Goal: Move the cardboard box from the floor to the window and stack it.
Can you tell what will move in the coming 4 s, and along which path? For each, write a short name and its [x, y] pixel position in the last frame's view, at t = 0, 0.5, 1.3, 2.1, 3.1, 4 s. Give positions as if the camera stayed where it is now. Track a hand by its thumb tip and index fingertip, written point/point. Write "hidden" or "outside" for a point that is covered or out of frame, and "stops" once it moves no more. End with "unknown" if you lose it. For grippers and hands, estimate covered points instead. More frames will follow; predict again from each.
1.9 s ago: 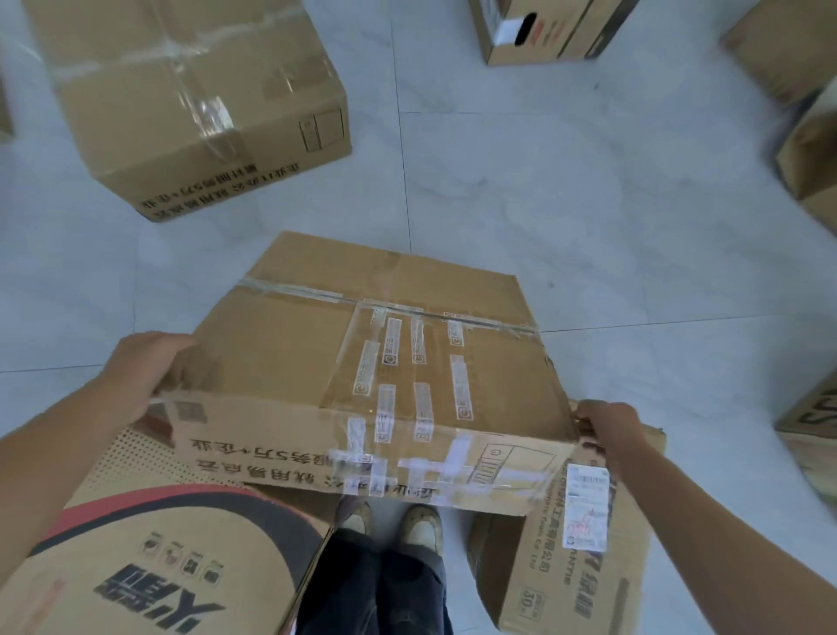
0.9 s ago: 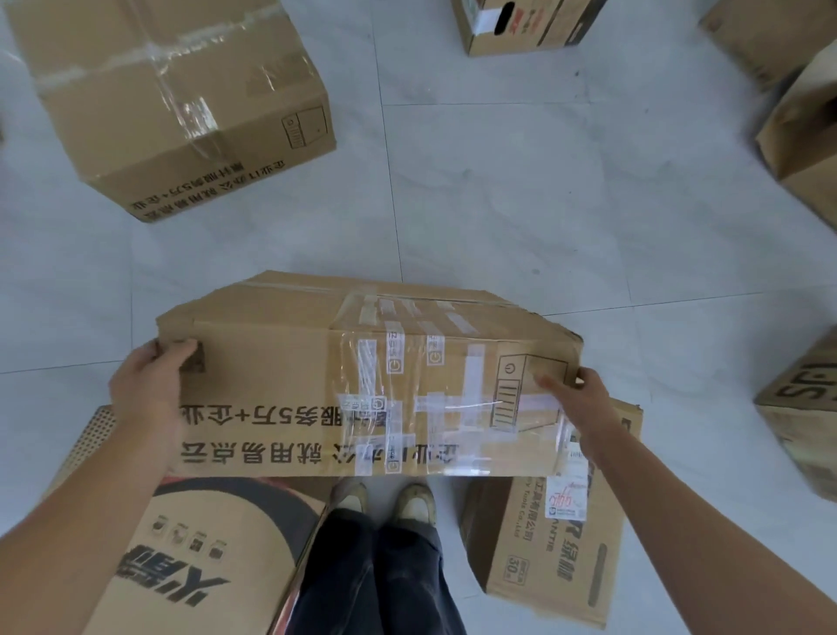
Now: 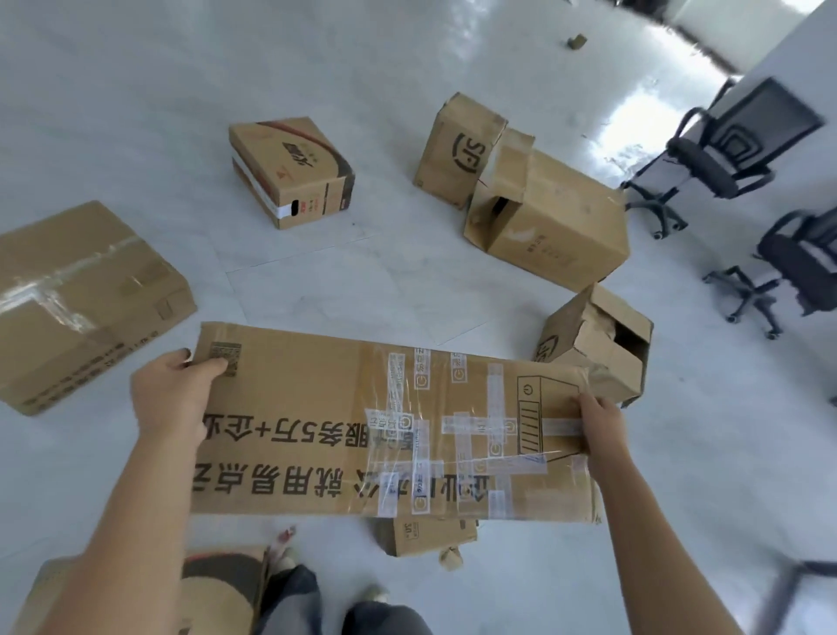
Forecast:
cardboard box with many white tape strips: [396, 423] outside hidden hidden hidden hidden
left hand: [230, 351]/[217, 338] [552, 469]/[546, 481] outside unknown
right hand: [580, 394]/[573, 398] outside unknown

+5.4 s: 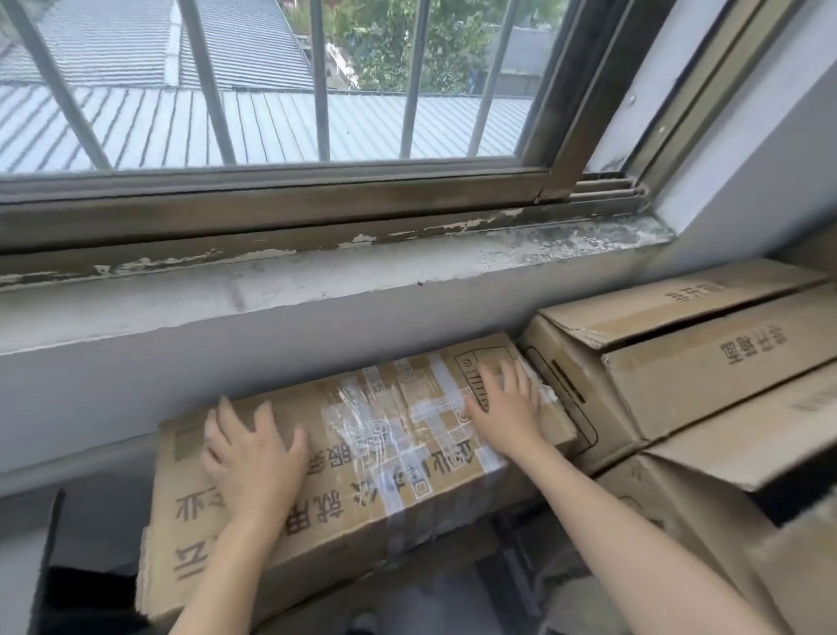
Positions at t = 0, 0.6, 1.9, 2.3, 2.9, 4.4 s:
cardboard box with many white tape strips: [360, 471] [418, 497] hidden hidden hidden hidden
left hand: [294, 429]/[262, 407] [588, 494]/[574, 457] unknown
right hand: [467, 391]/[482, 356] outside/[648, 608] unknown

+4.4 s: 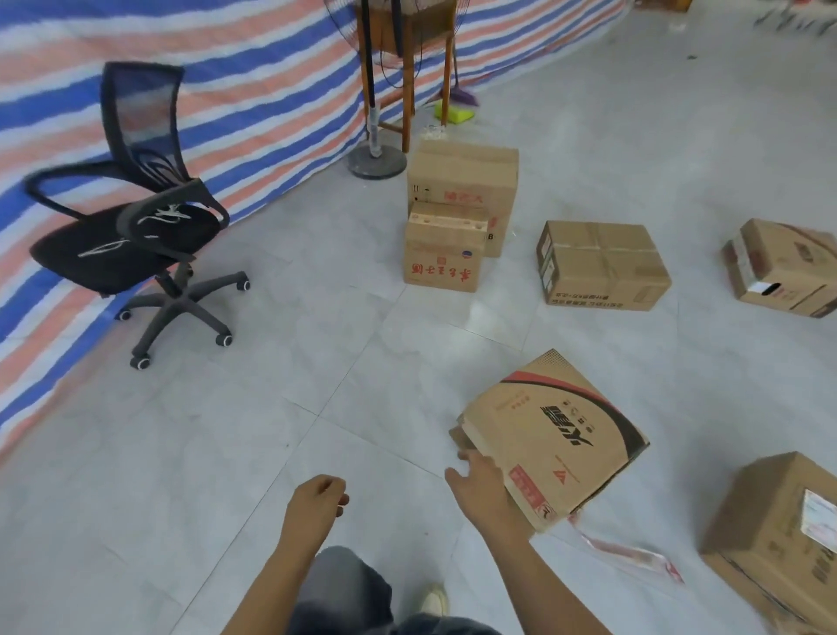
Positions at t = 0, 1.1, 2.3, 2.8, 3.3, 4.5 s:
left hand: [339, 483]/[349, 488] [433, 208]/[435, 213] [542, 161]/[543, 163] [602, 155]/[601, 161] [610, 169]/[609, 175] [569, 267]/[556, 272]
right hand: [450, 468]/[457, 452] [527, 250]/[535, 255] [600, 192]/[606, 201] [682, 178]/[685, 185] [713, 206]/[712, 216] [660, 274]/[668, 279]

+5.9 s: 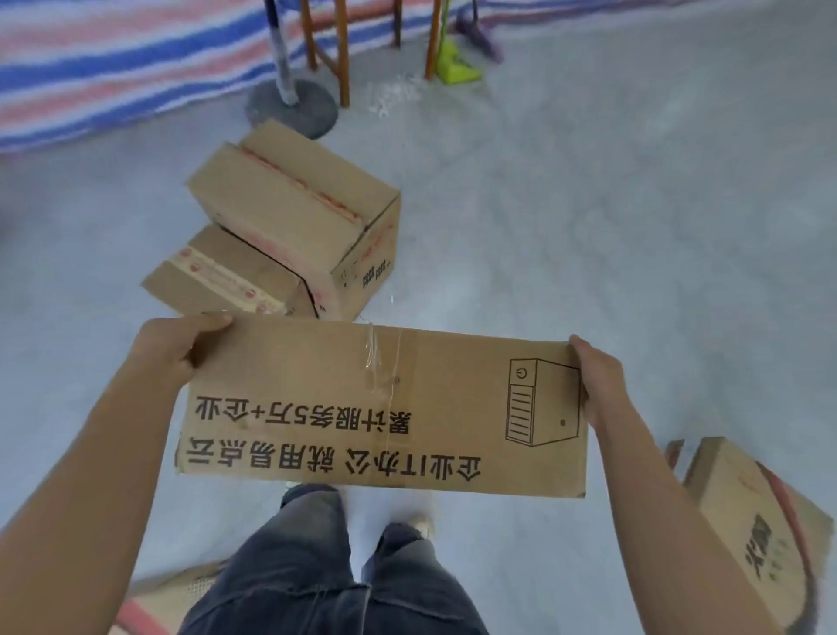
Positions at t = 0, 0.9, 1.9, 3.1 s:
cardboard box with crossed clear tape: [388, 406] outside outside hidden
right hand: [568, 336]/[560, 361] outside outside unknown

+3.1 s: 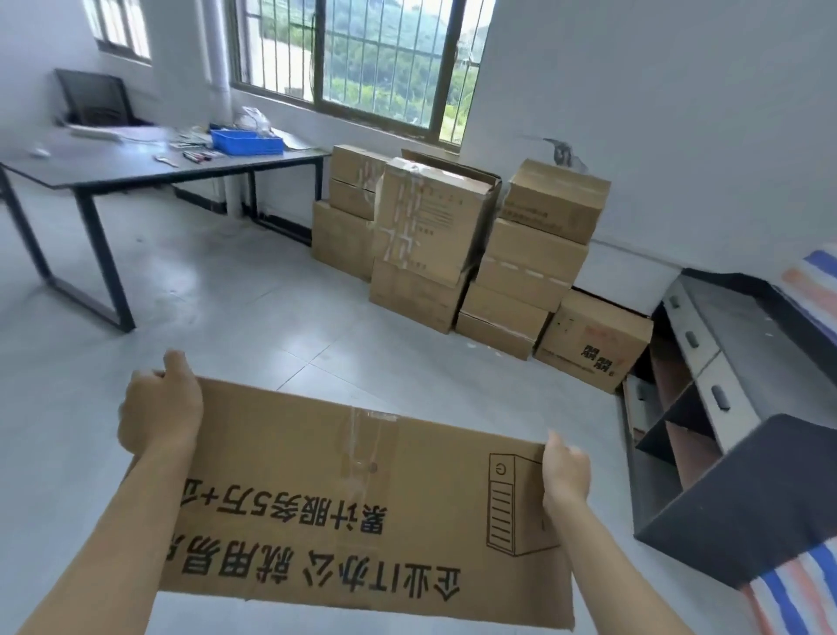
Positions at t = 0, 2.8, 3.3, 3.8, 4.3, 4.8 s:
cardboard box with crossed clear tape: [370, 501] [449, 124] [452, 132] [454, 140] stops
right hand: [554, 434]/[547, 459] [506, 129]/[506, 132] unknown

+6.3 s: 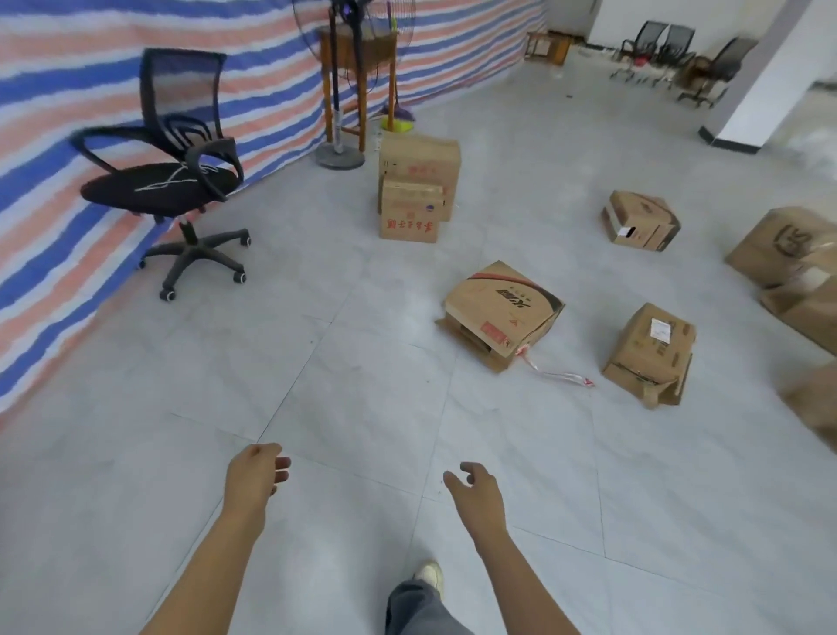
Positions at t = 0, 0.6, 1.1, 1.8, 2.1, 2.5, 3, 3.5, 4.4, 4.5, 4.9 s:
left hand: [279, 450]/[283, 450] [494, 358]/[496, 364] [577, 294]/[580, 296] [734, 326]/[739, 326] [759, 331]/[758, 336] [811, 304]/[818, 307] outside outside outside [832, 214]/outside outside
right hand: [447, 472]/[461, 463] [590, 398]/[595, 403] [646, 364]/[654, 372] [828, 389]/[833, 400] [832, 390]/[832, 399] outside outside outside outside outside outside

